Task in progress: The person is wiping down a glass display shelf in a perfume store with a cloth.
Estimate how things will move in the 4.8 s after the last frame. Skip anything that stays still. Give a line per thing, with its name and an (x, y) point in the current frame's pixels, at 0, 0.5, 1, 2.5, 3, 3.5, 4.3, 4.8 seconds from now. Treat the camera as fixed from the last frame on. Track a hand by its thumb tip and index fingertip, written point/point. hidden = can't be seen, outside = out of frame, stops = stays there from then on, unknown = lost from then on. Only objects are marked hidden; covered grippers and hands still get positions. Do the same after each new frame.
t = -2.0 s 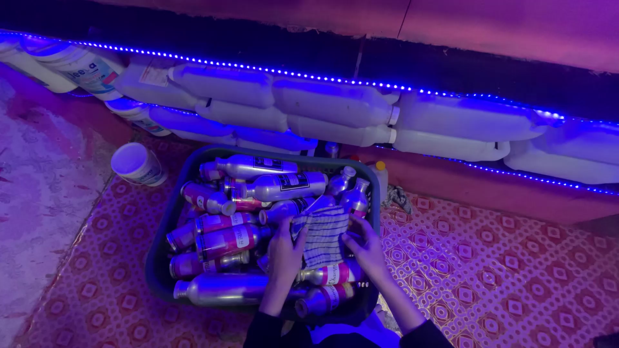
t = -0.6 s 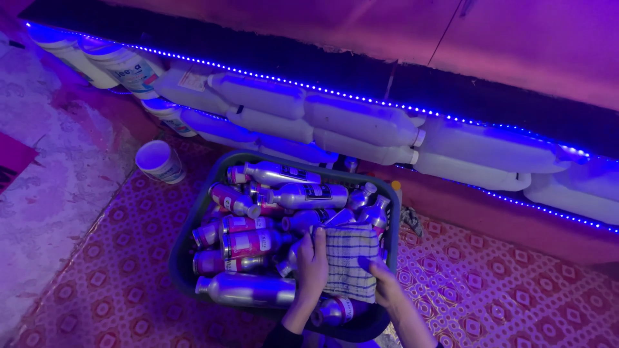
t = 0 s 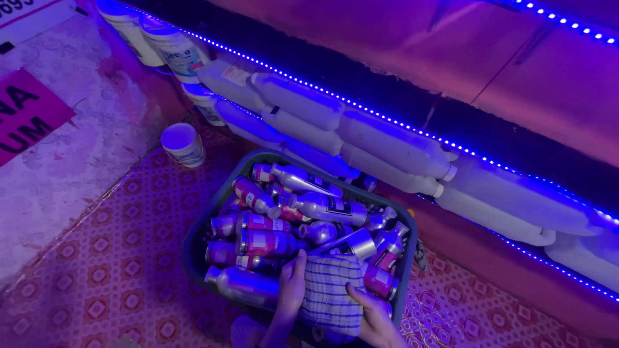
checkered cloth: (333, 293) (269, 254) (168, 216) (186, 135) (198, 140) (206, 144) (198, 144) (176, 125)
small white bucket: (184, 145) (184, 145) (184, 145) (184, 145) (184, 145) (189, 116) (138, 83) (138, 83)
left hand: (301, 251)/(316, 265) (231, 219)/(238, 207) (137, 216)/(149, 198) unknown
right hand: (348, 288)/(331, 281) (300, 247)/(282, 243) (193, 214)/(182, 214) (191, 135)/(191, 129) unknown

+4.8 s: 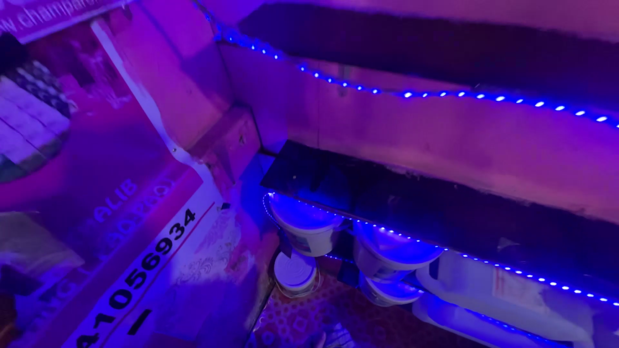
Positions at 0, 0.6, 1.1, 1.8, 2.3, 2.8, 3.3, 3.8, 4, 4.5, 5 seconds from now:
checkered cloth: (342, 305) outside (409, 298) (408, 194) (409, 187) (408, 190) (365, 178) (295, 162) (279, 158) (292, 170) (405, 204)

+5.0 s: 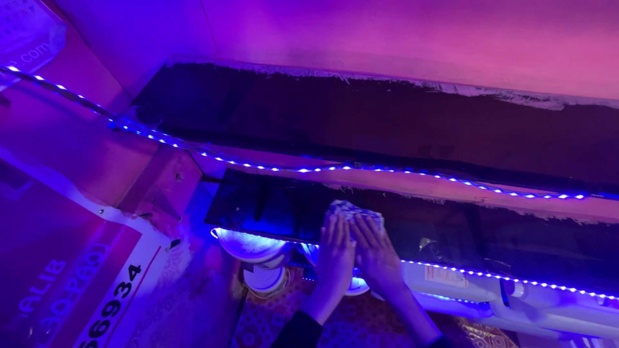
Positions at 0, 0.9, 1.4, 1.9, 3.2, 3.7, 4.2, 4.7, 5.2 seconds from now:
checkered cloth: (354, 222) (227, 208) (260, 191) (348, 202) (319, 218) (430, 237) (449, 245) (358, 220) (411, 221)
left hand: (352, 240)/(345, 218) (221, 228)/(213, 205) (258, 201)/(257, 197) (346, 202)/(344, 198) (314, 237)/(310, 214) (422, 256)/(421, 232) (431, 262)/(437, 241) (346, 241)/(344, 216) (381, 216)/(383, 208)
right hand: (352, 252)/(348, 222) (221, 232)/(215, 206) (252, 201)/(252, 194) (349, 215)/(345, 200) (319, 241)/(313, 215) (431, 266)/(428, 234) (442, 278)/(447, 244) (355, 243)/(351, 217) (398, 217)/(395, 213)

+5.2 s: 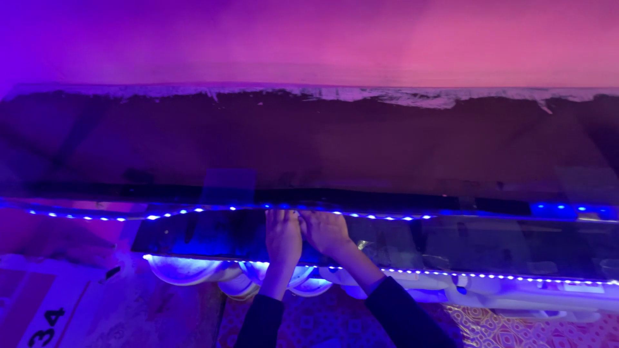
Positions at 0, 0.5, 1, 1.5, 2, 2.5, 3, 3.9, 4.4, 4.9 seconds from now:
checkered cloth: (314, 221) (367, 213) (365, 235) (282, 229) (322, 256) (418, 256) (356, 242) (430, 222) (464, 224) (410, 240)
left hand: (292, 219)/(294, 209) (362, 221)/(361, 215) (355, 250)/(354, 228) (275, 250)/(272, 228) (319, 281)/(314, 255) (409, 276)/(410, 252) (344, 266)/(346, 241) (414, 232)/(414, 213) (454, 239)/(454, 218) (396, 256)/(398, 235)
right hand: (300, 219)/(300, 214) (368, 229)/(363, 212) (359, 266)/(358, 228) (282, 259)/(274, 229) (325, 289)/(318, 259) (416, 289)/(413, 256) (352, 274)/(348, 242) (425, 237)/(418, 215) (464, 247)/(459, 219) (408, 269)/(405, 239)

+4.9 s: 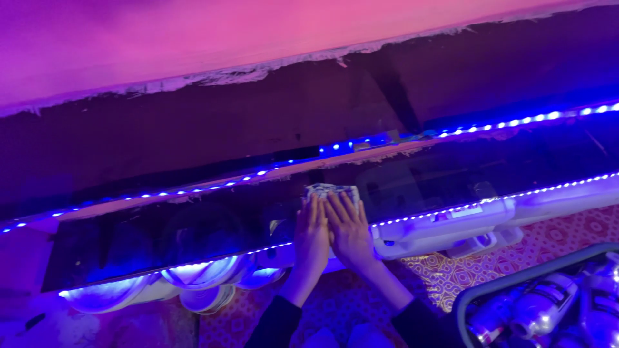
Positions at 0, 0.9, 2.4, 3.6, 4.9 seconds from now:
checkered cloth: (332, 203) (344, 221) hidden (348, 210) (393, 198)
left hand: (324, 221)/(321, 201) (341, 244)/(337, 220) (370, 197)/(368, 193) (338, 237)/(337, 213) (385, 219)/(382, 199)
right hand: (331, 230)/(323, 201) (347, 251)/(339, 222) (378, 196)/(377, 192) (349, 243)/(342, 211) (391, 226)/(386, 198)

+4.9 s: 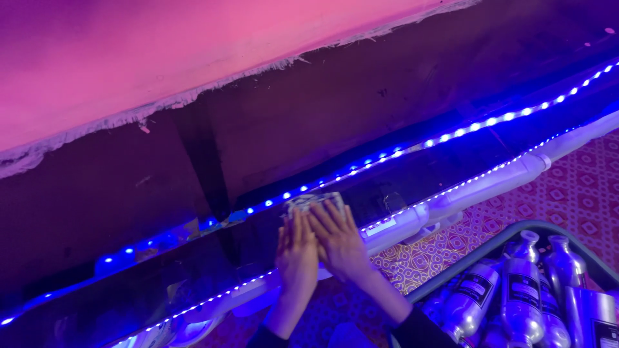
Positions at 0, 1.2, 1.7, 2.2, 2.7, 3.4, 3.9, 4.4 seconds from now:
checkered cloth: (315, 213) (452, 132) (485, 143) (461, 175) (355, 194) (428, 162) (474, 142) (479, 163)
left hand: (313, 235)/(306, 216) (437, 143)/(434, 143) (461, 148)/(471, 129) (443, 190)/(454, 169) (339, 217)/(343, 192) (394, 169)/(394, 183) (469, 150)/(471, 143) (462, 173)/(472, 156)
right hand: (316, 243)/(307, 214) (443, 142)/(440, 138) (469, 151)/(476, 128) (444, 195)/(454, 169) (346, 219)/(347, 189) (410, 166)/(416, 167) (468, 148)/(470, 132) (462, 179)/(474, 154)

